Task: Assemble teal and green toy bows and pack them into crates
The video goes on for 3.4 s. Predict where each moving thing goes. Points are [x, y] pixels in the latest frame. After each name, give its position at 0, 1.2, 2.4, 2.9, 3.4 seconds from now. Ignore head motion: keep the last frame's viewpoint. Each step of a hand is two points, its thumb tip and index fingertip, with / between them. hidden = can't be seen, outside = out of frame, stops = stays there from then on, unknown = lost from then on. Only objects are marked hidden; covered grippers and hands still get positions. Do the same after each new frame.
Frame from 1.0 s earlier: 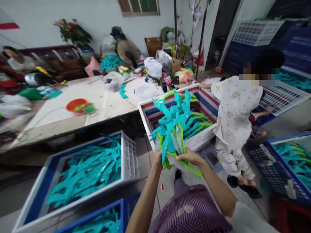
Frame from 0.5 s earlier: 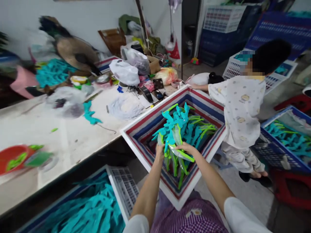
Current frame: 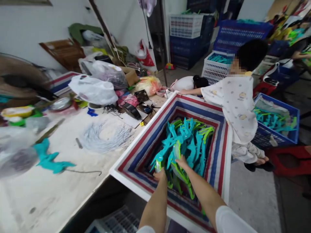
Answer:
bunch of teal and green toy bows: [174, 149] [172, 155] [177, 156] [178, 151] [178, 152]
right hand: [176, 160]/[178, 158] [198, 180]/[202, 173] [205, 159]/[206, 159] [202, 158]/[201, 160] [198, 159]/[197, 158]

